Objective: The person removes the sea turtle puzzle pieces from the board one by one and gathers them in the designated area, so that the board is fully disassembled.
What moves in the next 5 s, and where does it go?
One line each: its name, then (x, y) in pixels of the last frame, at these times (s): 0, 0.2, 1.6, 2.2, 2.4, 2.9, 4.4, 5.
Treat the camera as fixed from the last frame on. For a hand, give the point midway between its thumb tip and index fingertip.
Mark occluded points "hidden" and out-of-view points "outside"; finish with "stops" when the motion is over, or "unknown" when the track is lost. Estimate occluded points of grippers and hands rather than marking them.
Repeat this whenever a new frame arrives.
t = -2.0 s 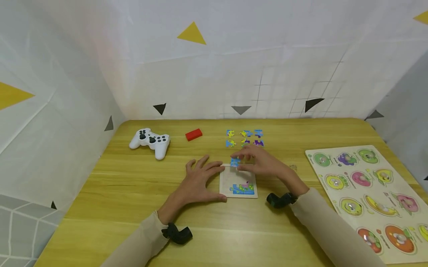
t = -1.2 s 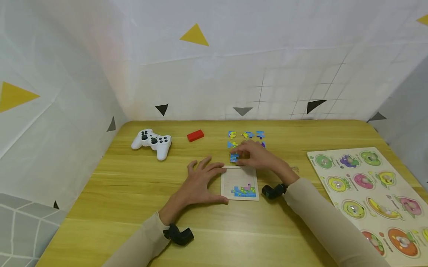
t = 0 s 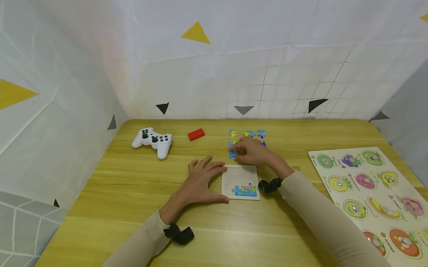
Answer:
right hand: (237, 156) (237, 155) (243, 173) (243, 180) (242, 185) (243, 192) stops

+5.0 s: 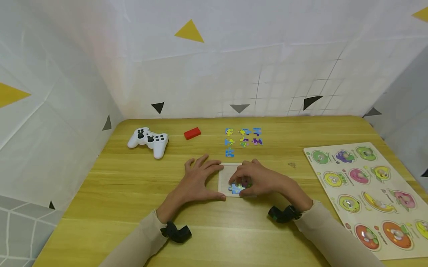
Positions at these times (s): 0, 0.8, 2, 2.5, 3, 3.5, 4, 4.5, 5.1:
blue and green jigsaw piece: (236, 188) (237, 182) (242, 167) (244, 159) (244, 157) stops
right hand: (239, 191) (241, 184) (247, 167) (249, 160) (249, 157) (247, 156) (247, 155) (247, 154) (249, 157)

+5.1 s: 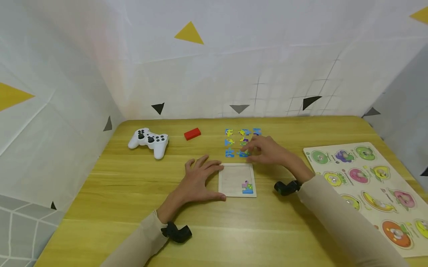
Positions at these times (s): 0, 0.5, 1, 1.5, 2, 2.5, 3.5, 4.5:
blue, pink and green jigsaw piece: (247, 188) (247, 188) (247, 188) (248, 188) (248, 188) (247, 188) (247, 187) (258, 162)
right hand: (248, 157) (248, 169) (245, 184) (247, 193) (248, 193) (249, 193) (249, 191) (260, 165)

